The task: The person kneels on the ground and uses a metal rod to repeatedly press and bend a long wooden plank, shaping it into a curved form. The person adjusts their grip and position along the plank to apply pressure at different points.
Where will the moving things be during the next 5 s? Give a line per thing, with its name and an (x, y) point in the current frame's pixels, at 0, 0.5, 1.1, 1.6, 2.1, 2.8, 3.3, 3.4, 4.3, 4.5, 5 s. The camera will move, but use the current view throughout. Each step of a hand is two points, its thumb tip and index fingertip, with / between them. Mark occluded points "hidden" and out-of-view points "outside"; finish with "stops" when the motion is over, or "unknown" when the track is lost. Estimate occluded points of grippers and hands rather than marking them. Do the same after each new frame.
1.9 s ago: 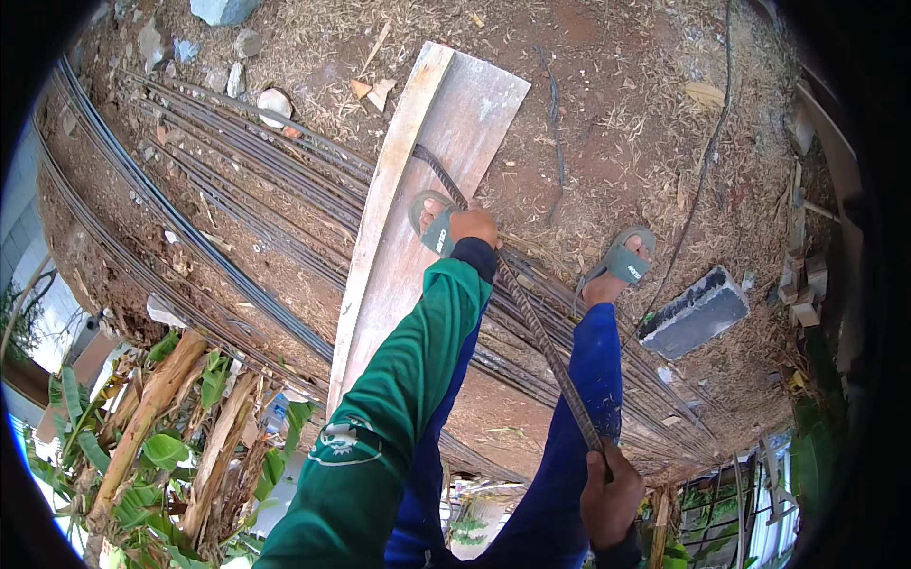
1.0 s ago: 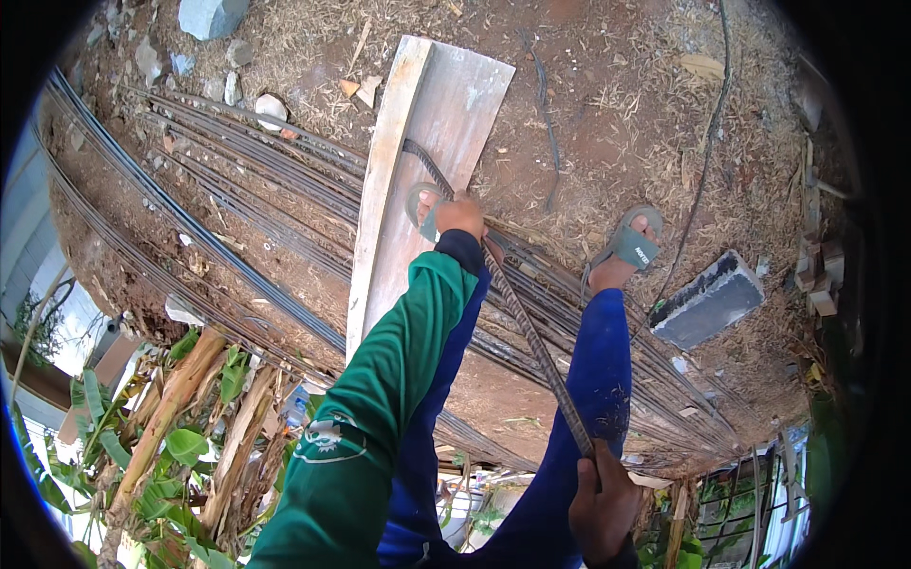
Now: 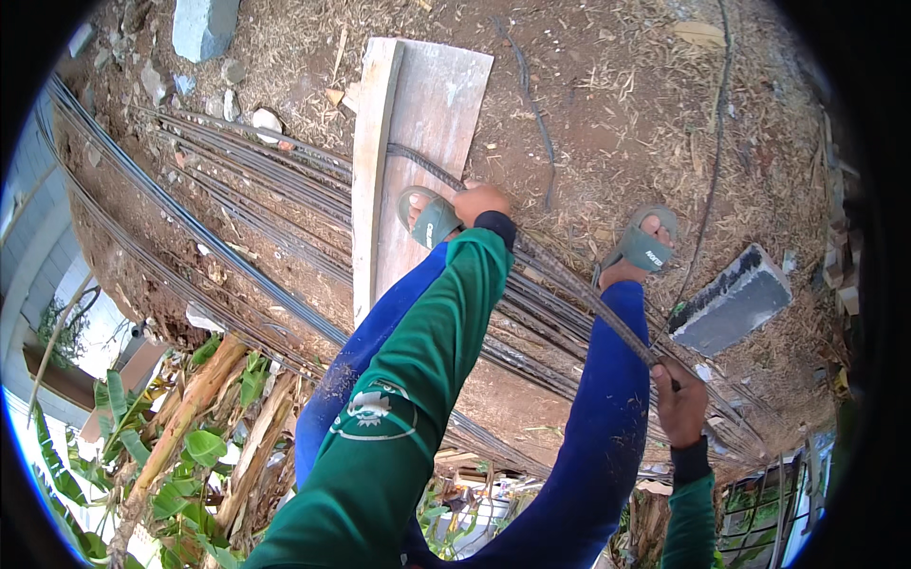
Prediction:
ribbed steel pry bar: (572, 284) (572, 280) (537, 304) (570, 243) (477, 211) (605, 156) (532, 98) (578, 62) outside outside hidden
long wooden plank with batten: (390, 256) (390, 256) (390, 256) (390, 256) (390, 256) (390, 256) (390, 256) (390, 256) (398, 277) (371, 288) (347, 300)
left hand: (470, 178)/(477, 196) (472, 179)/(483, 199) (468, 185)/(478, 203) (529, 135)/(545, 150) (472, 127)/(502, 131) (538, 115)/(569, 118) (519, 129)/(552, 129) (488, 164)/(519, 159) (456, 173)/(484, 160) (404, 169)/(428, 157) (381, 199)/(394, 186)
right hand: (657, 370)/(660, 366) (654, 359)/(660, 366) (618, 453)/(632, 437) (644, 546)/(664, 527) unknown

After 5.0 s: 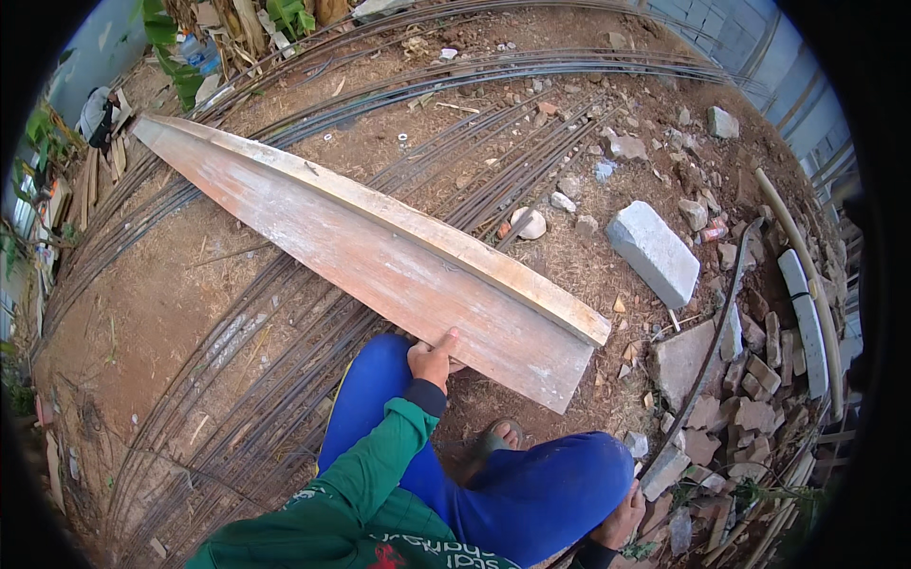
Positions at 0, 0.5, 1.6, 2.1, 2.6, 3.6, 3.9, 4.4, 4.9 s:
ribbed steel pry bar: (690, 405) (732, 488) (584, 326) (568, 329) (505, 341) (459, 350) (512, 278) (566, 239) (548, 396)
long wooden plank with batten: (363, 239) (255, 226) (308, 253) (303, 244) (318, 245) (316, 245) (310, 243) stops
left hand: (455, 332)/(453, 335) (443, 353)/(439, 372) (443, 363)/(434, 377) (386, 293)/(382, 289) (391, 290)/(387, 277) (382, 304)/(357, 305) (375, 309)/(353, 311) (377, 309)/(354, 310) (383, 312)/(356, 310)
right hand: (637, 479)/(619, 497) (816, 475)/(784, 456) (596, 304)/(557, 321) (636, 287)/(576, 310) (681, 246)/(576, 318) (543, 337)/(505, 347) (594, 206)/(552, 232) (624, 156)/(606, 187) unknown

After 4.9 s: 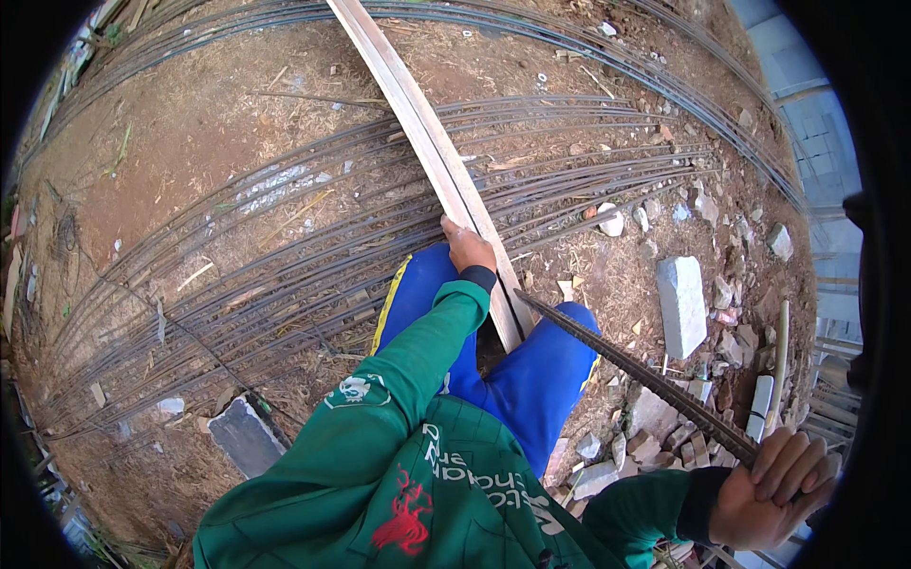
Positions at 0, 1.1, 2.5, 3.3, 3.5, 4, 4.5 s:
ribbed steel pry bar: (697, 413) (674, 280) (691, 395) (678, 257) (673, 253) (694, 366) (626, 358)
long wooden plank with batten: (424, 131) (445, 151) (439, 146) (443, 156) (446, 153) (435, 142) (444, 146)

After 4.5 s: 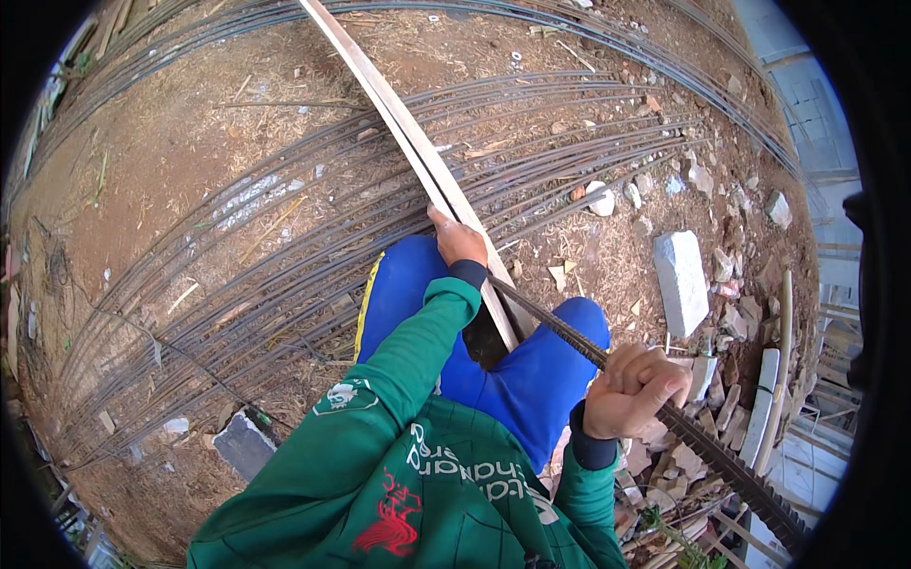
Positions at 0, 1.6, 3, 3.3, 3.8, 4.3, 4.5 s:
ribbed steel pry bar: (612, 368) (707, 433) (700, 347) (614, 317) (661, 237) (654, 272) (703, 320)
long wooden plank with batten: (413, 139) (410, 144) (413, 148) (411, 145) (415, 141) (400, 124) (395, 125)

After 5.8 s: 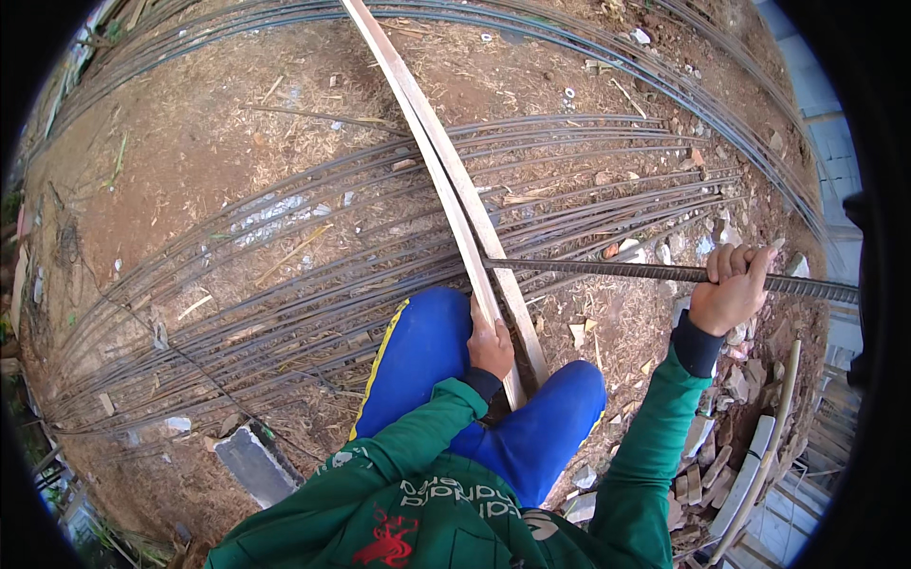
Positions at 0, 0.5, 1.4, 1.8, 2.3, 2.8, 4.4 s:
ribbed steel pry bar: (690, 275) (668, 376) (637, 456) (705, 272) (699, 400) (674, 455) (698, 501)
left hand: (499, 321)/(469, 296) (496, 319)/(468, 292) (488, 290)/(461, 268) (480, 292)/(457, 274) (483, 287)/(460, 266) stops
right hand: (771, 251)/(748, 268) (780, 395)/(730, 402) (740, 544)/(710, 498) (821, 261)/(801, 274) (818, 464)/(776, 461) unknown

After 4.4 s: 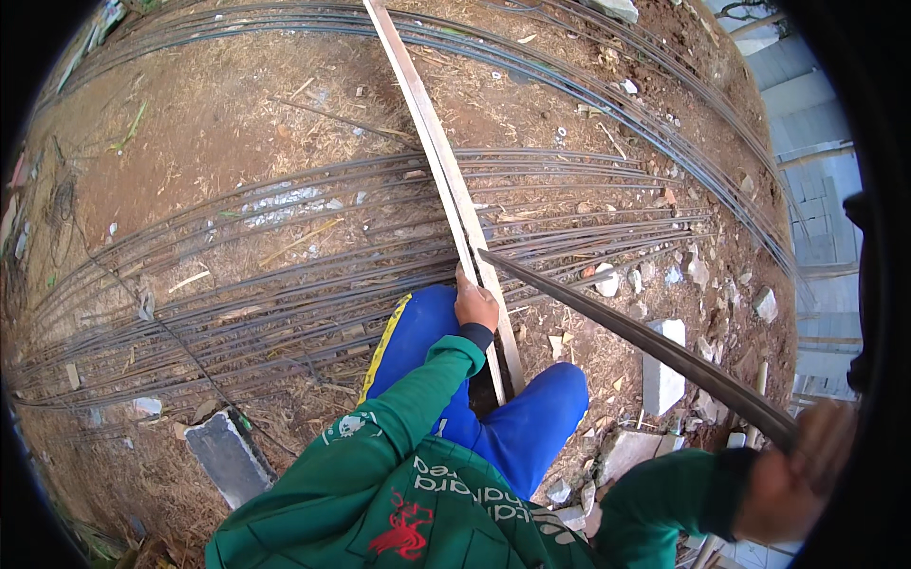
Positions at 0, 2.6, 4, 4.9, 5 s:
ribbed steel pry bar: (705, 376) (727, 368) (743, 397) (669, 227) (670, 224)

